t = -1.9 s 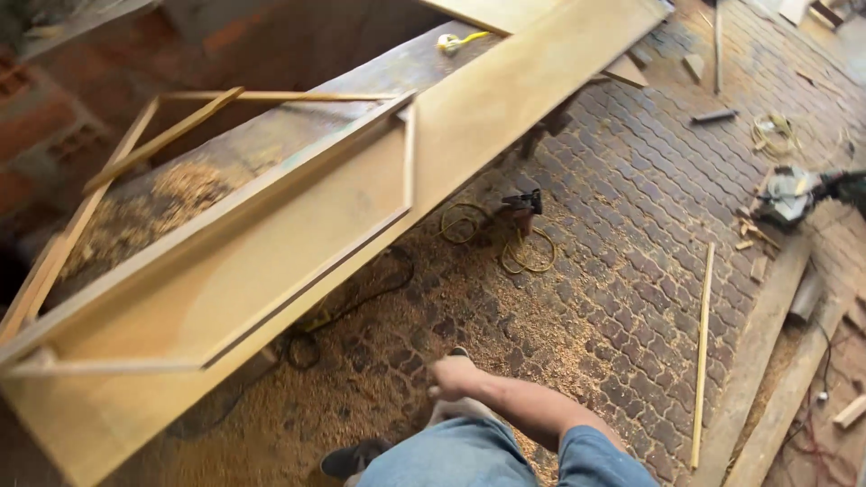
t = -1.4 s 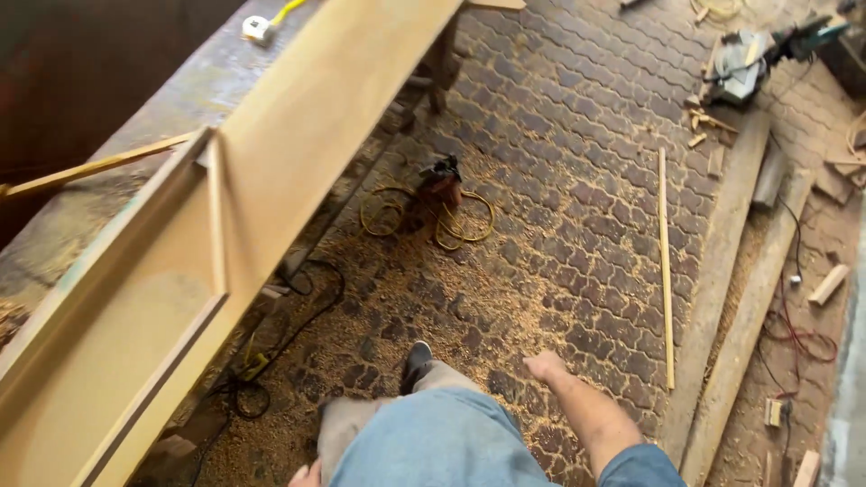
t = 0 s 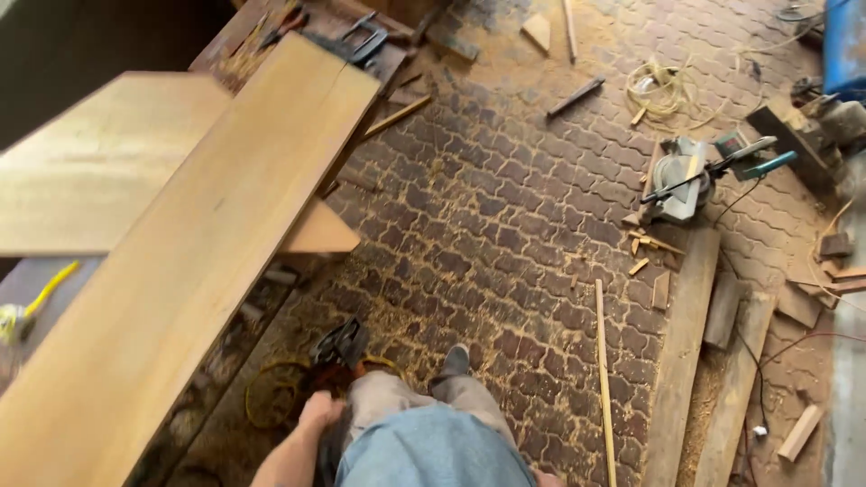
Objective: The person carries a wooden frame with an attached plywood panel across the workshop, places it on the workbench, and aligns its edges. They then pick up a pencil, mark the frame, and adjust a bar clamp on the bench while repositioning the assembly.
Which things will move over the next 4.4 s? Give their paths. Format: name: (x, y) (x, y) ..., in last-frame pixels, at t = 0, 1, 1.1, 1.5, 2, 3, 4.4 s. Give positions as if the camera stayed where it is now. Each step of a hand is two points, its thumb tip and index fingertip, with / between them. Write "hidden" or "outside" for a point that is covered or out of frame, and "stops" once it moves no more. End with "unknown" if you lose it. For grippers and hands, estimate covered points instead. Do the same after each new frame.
gray metal C-clamp: (363, 45) (363, 45) (363, 45) (363, 45) (363, 45) (358, 45) (315, 38)
left hand: (346, 400)/(332, 397) (387, 206)/(380, 218) (384, 204)/(379, 217) (405, 206)/(403, 227) (467, 153)/(474, 158) (382, 98)/(392, 106) (399, 124)/(409, 129)
right hand: (525, 461)/(524, 474) (512, 148)/(514, 155) (492, 103)/(495, 110) outside outside/(317, 4) (362, 7)/(371, 6) (343, 20)/(347, 24)

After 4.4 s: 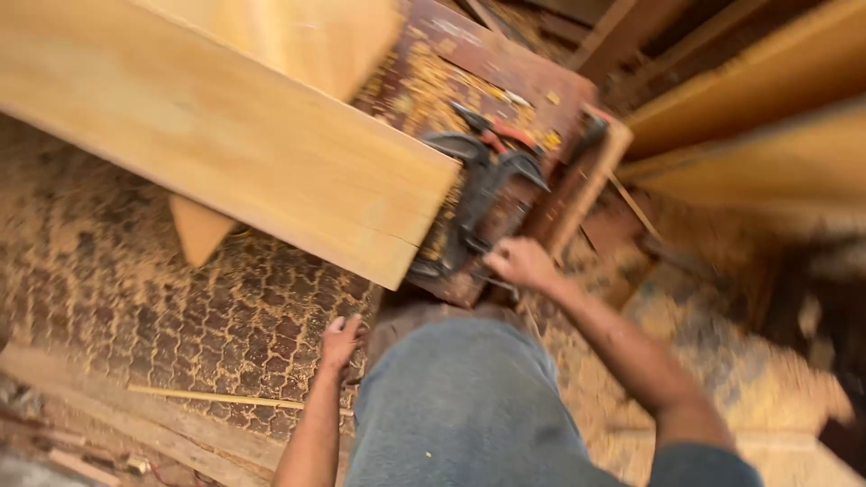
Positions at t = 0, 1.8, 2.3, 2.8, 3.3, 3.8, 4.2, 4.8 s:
long wooden board: (216, 129) (216, 129) (216, 129) (216, 129) (216, 129) (94, 54) (99, 70) (146, 175)
gray metal C-clamp: (498, 200) hidden hidden hidden (536, 217) stops
right hand: (489, 259)/(496, 259) (317, 291)/(317, 256) (312, 292)/(318, 257) (318, 288)/(321, 258) (295, 309)/(307, 290) (427, 228)/(446, 235) (426, 222)/(439, 237) (388, 327)/(401, 340)

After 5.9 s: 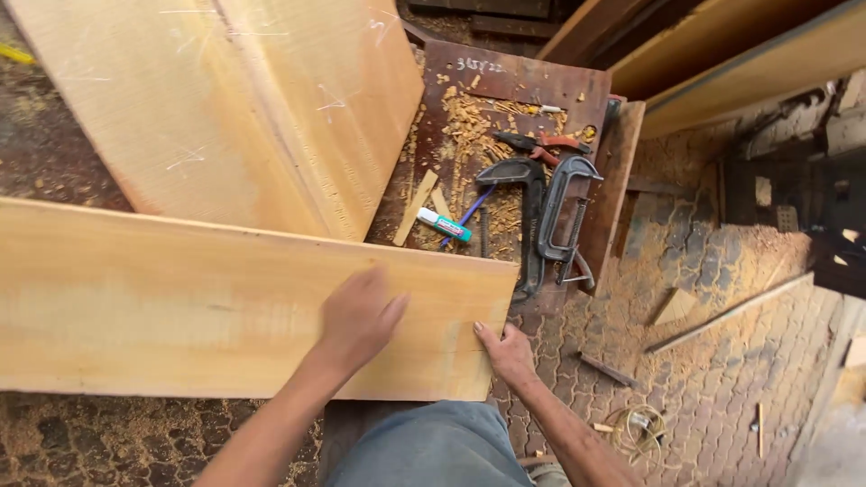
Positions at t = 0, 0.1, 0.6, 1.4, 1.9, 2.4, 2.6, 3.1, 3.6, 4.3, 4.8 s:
long wooden board: (244, 308) (248, 309) (261, 307) (29, 275) outside stops
blue pen: (467, 215) (471, 210) (464, 211) (338, 307) (264, 450) outside outside outside outside outside outside
left hand: (404, 296)/(386, 289) (456, 245)/(456, 245) (462, 216)/(456, 224) (301, 363)/(301, 356) outside outside outside outside outside outside outside
right hand: (478, 327)/(486, 332) (477, 330)/(485, 335) (477, 326)/(486, 330) (478, 266)/(514, 276) (194, 472)/(205, 477) outside outside outside outside outside outside

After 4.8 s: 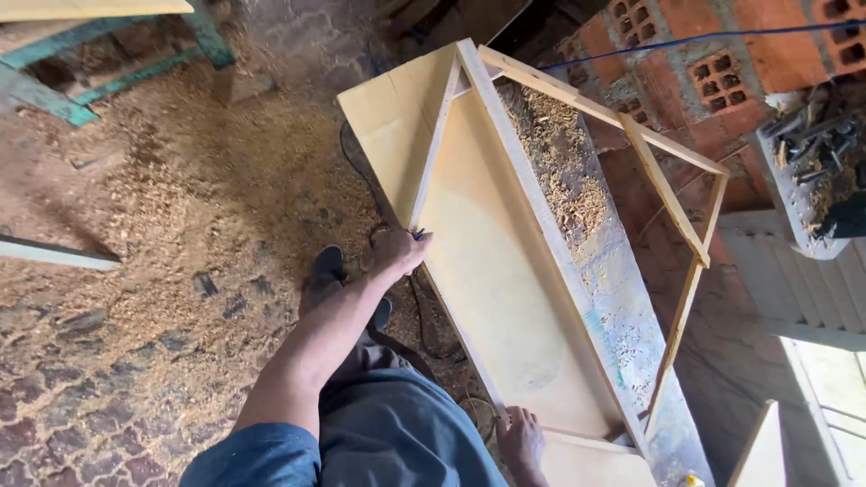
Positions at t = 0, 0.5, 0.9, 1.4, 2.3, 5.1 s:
trapezoid wooden frame: (521, 271) (519, 286) (530, 296) (524, 292) (521, 280) (514, 280)
right hand: (498, 421)/(508, 415) (491, 415)/(505, 411) (485, 400)/(501, 403) (488, 399)/(498, 406) (482, 396)/(497, 400) unknown

